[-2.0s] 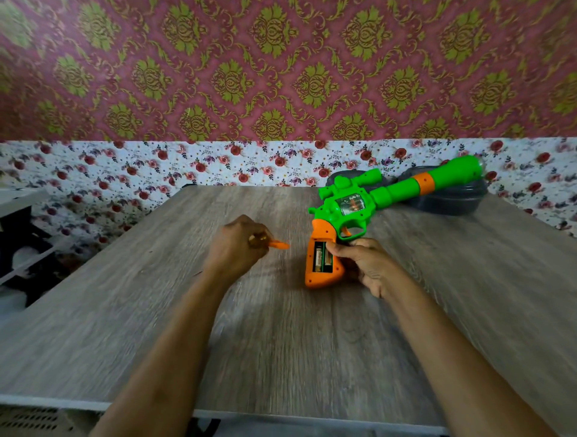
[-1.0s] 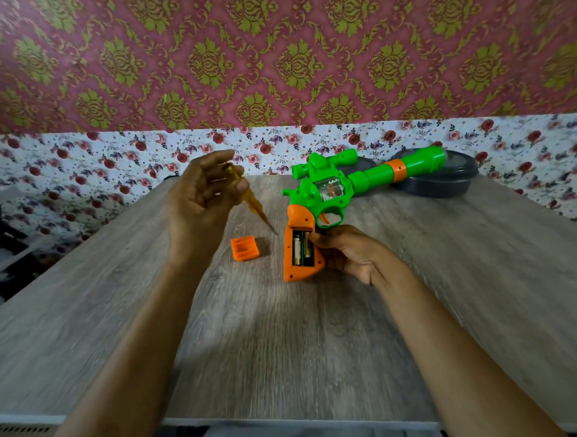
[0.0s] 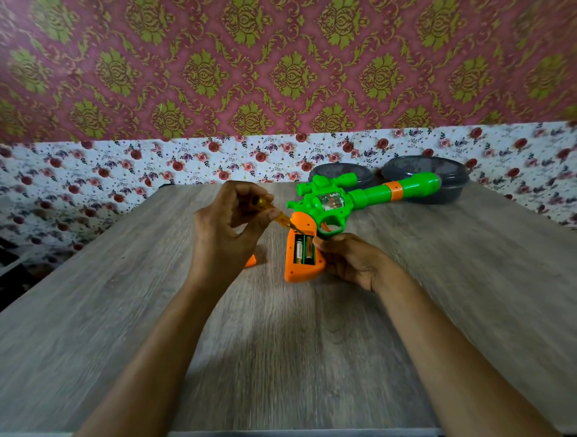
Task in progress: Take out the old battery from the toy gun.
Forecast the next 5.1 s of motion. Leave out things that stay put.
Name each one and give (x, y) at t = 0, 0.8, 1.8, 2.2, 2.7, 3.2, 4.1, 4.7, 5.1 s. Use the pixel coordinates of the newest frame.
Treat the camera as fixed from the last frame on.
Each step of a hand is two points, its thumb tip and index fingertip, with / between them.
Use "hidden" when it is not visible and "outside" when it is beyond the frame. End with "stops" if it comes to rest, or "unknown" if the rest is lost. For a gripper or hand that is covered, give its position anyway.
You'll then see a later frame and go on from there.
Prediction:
yellow screwdriver: (279, 216) (283, 221) (267, 220) (254, 222) (278, 222) (259, 226) (249, 282) (272, 233) (268, 231)
black and gold AA battery: (309, 250) (309, 250) (310, 255) (310, 252) (309, 256) (308, 250) (305, 236) (305, 236) (300, 256)
left hand: (274, 207)/(262, 192) (284, 216)/(275, 198) (244, 200)/(244, 204) (225, 186)/(234, 190) (267, 198)/(266, 196) (234, 206)/(237, 214) (291, 232)/(287, 231) (292, 231)/(284, 214) (290, 231)/(283, 217)
right hand: (309, 242)/(302, 237) (310, 242)/(301, 237) (308, 246)/(304, 240) (309, 243)/(302, 237) (308, 247)/(300, 241) (308, 248)/(302, 244) (304, 231)/(294, 228) (319, 218)/(296, 232) (314, 239)/(294, 246)

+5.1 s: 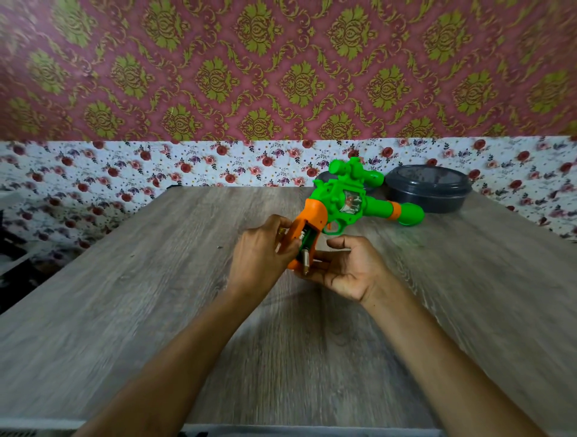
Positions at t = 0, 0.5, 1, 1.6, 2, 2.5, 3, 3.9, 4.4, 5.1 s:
green and orange toy gun: (350, 204) (343, 201) (333, 202) (329, 205) (328, 208) (332, 215) (320, 194) (329, 216) (327, 212) (355, 204)
yellow screwdriver: (276, 234) (272, 232) (267, 229) (262, 237) (263, 233) (270, 213) (279, 232) (272, 250) (249, 265) (288, 229)
black and gold AA battery: (307, 259) (310, 273) (398, 257) (396, 273) stops
black and gold AA battery: (297, 243) (297, 243) (297, 243) (297, 243) (297, 243) (297, 243) (297, 243) (305, 242) (299, 247) (310, 268)
left hand: (298, 234)/(291, 220) (292, 233)/(283, 222) (285, 232)/(276, 224) (285, 233)/(277, 231) (278, 222)/(274, 229) (257, 196)/(256, 178) (282, 216)/(273, 198) (296, 259)/(272, 244) (285, 225)/(284, 238) (309, 229)/(297, 233)
right hand: (320, 243)/(301, 249) (308, 269)/(299, 258) (399, 259)/(399, 252) (303, 249)/(299, 247) (300, 251)/(295, 246) (298, 262)/(292, 256) (298, 265)/(296, 248) (302, 256)/(298, 256) (300, 256)/(294, 255) (316, 239)/(291, 251)

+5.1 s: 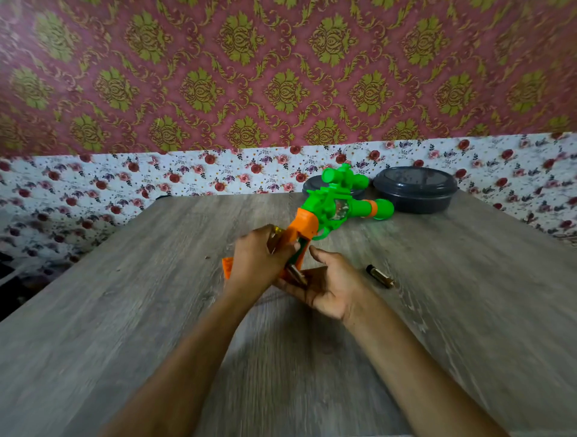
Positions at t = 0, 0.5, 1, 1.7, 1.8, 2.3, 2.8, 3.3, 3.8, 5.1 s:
green and orange toy gun: (338, 209) (326, 206) (362, 230) (342, 211) (336, 209) (326, 207) (314, 210) (306, 219) (300, 232) (291, 233)
yellow screwdriver: (273, 237) (261, 234) (295, 244) (269, 234) (263, 234) (252, 234) (248, 237) (249, 241) (250, 250) (175, 239)
black and gold AA battery: (297, 275) (303, 279) (311, 279) (308, 282) (307, 283) (321, 272) (400, 253) (414, 260) (429, 268) (429, 268)
black and gold AA battery: hidden hidden hidden (299, 268) (299, 269) (308, 252) (391, 257) (399, 259) (404, 263) (404, 263)
left hand: (294, 236)/(283, 240) (282, 232)/(269, 241) (318, 256)/(310, 238) (298, 238)/(286, 235) (292, 235)/(280, 234) (281, 231)/(272, 237) (272, 237)/(262, 248) (268, 242)/(259, 252) (266, 256)/(256, 263) (169, 239)/(167, 230)
right hand: (301, 246)/(277, 259) (299, 261)/(290, 267) (317, 250)/(297, 250) (298, 253)/(287, 261) (295, 251)/(286, 260) (306, 256)/(301, 247) (399, 260)/(403, 251) (400, 261)/(419, 258) (321, 256)/(332, 230) (277, 288)/(283, 261)

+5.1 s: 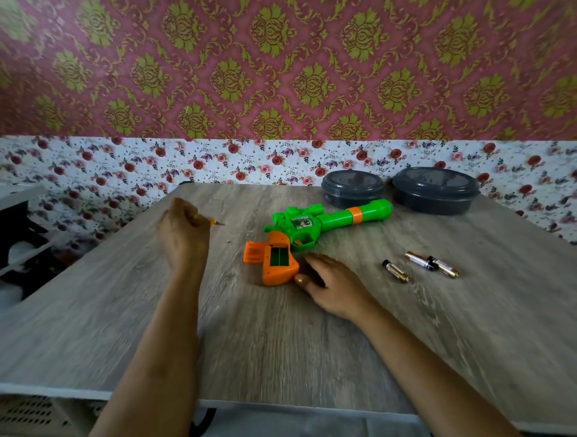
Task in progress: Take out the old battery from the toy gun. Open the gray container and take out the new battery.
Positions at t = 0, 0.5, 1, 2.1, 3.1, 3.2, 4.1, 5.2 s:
yellow screwdriver: (206, 221) (206, 249) hidden hidden (204, 252) stops
large round gray container: (435, 198) (435, 198) (435, 198) (446, 197) (576, 290) (574, 291) (568, 283) (561, 280)
large round gray lid: (435, 180) (435, 180) (435, 180) (448, 179) outside outside outside outside
left hand: (197, 221)/(195, 212) (198, 256)/(191, 253) (214, 238)/(206, 229) (445, 206)/(446, 182) (563, 300)/(565, 272) (563, 296)/(563, 269) (491, 228)/(522, 217) (543, 280)/outside
right hand: (296, 275)/(301, 250) (295, 274)/(304, 252) (314, 274)/(319, 252) (491, 255)/(503, 238) (547, 319)/outside (547, 315)/outside (553, 303)/outside (537, 291)/outside

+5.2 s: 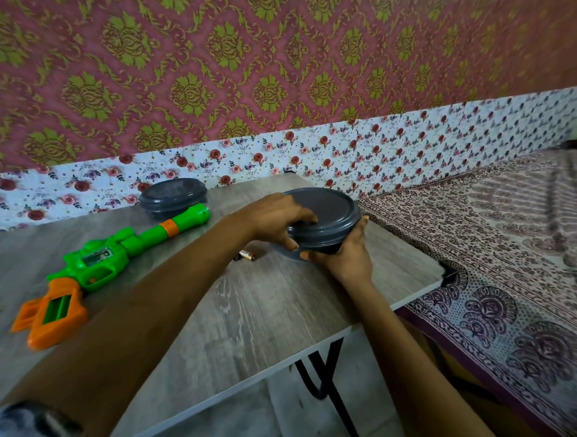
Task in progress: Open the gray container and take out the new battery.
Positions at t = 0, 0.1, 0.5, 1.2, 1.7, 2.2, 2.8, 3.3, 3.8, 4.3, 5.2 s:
black and gold AA battery: (196, 274) (196, 274) (196, 274) (196, 274) (196, 274) (196, 274) (188, 273) (177, 263) (264, 210) (290, 243) hidden
black and gold AA battery: (247, 255) (247, 255) (247, 255) (247, 255) (247, 255) (247, 255) hidden hidden hidden (314, 237) hidden
black and gold AA battery: (226, 255) (226, 255) (226, 255) (226, 255) (226, 255) (226, 255) (219, 256) (218, 261) (303, 215) (306, 239) hidden
large round gray container: (316, 236) (316, 237) (309, 230) (302, 229) (301, 233) (301, 235) (301, 235) (301, 235) (301, 235) (301, 235) (296, 236)
large round gray lid: (316, 212) (316, 213) (308, 184) (248, 192) (252, 201) (252, 201) (252, 201) (252, 201) (252, 201) (252, 201) (257, 148)
left hand: (299, 243)/(320, 214) (300, 242)/(321, 217) (298, 200)/(304, 182) (234, 192)/(225, 191) (222, 222)/(217, 224) (204, 281)/(215, 272) (199, 273)/(204, 264) (182, 266)/(186, 259) (269, 213)/(266, 214) (279, 216)/(284, 212) (245, 152)/(240, 152)
right hand: (302, 251)/(366, 212) (303, 251)/(364, 211) (301, 253)/(357, 209) (297, 250)/(349, 206) (297, 260)/(349, 214) (235, 281)/(227, 248) (227, 254)/(226, 250) (230, 244)/(226, 243) (310, 214)/(312, 208) (316, 225)/(317, 218) (325, 218)/(341, 205)

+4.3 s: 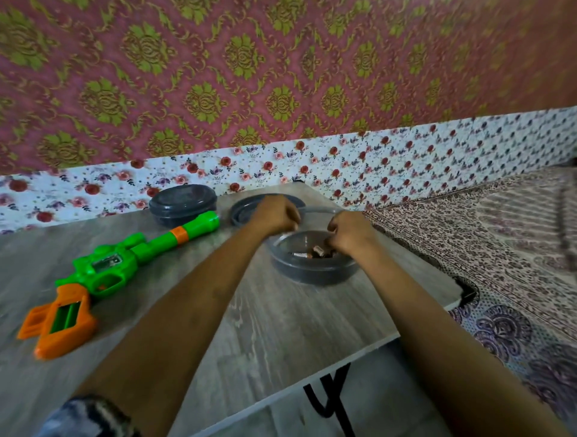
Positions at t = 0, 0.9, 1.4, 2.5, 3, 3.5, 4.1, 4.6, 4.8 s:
large round gray container: (316, 248) (311, 249) (276, 299) (275, 303) (276, 304) (274, 297) (272, 302) (272, 310) (271, 314)
large round gray lid: (263, 209) (273, 158) (249, 244) (275, 260) (275, 259) (273, 259) (272, 262) stops
left hand: (292, 227)/(297, 223) (261, 162)/(255, 161) (186, 241)/(195, 227) (226, 251)/(223, 256) (228, 251)/(220, 259) (249, 229)/(245, 247) (238, 225)/(230, 244) (246, 279)/(235, 275) (245, 281)/(231, 246)
right hand: (330, 237)/(330, 230) (340, 231)/(356, 218) (330, 248)/(333, 243) (319, 249)/(323, 263) (319, 253)/(321, 264) (304, 244)/(314, 257) (309, 238)/(324, 255) (290, 271)/(322, 255) (291, 284)/(337, 242)

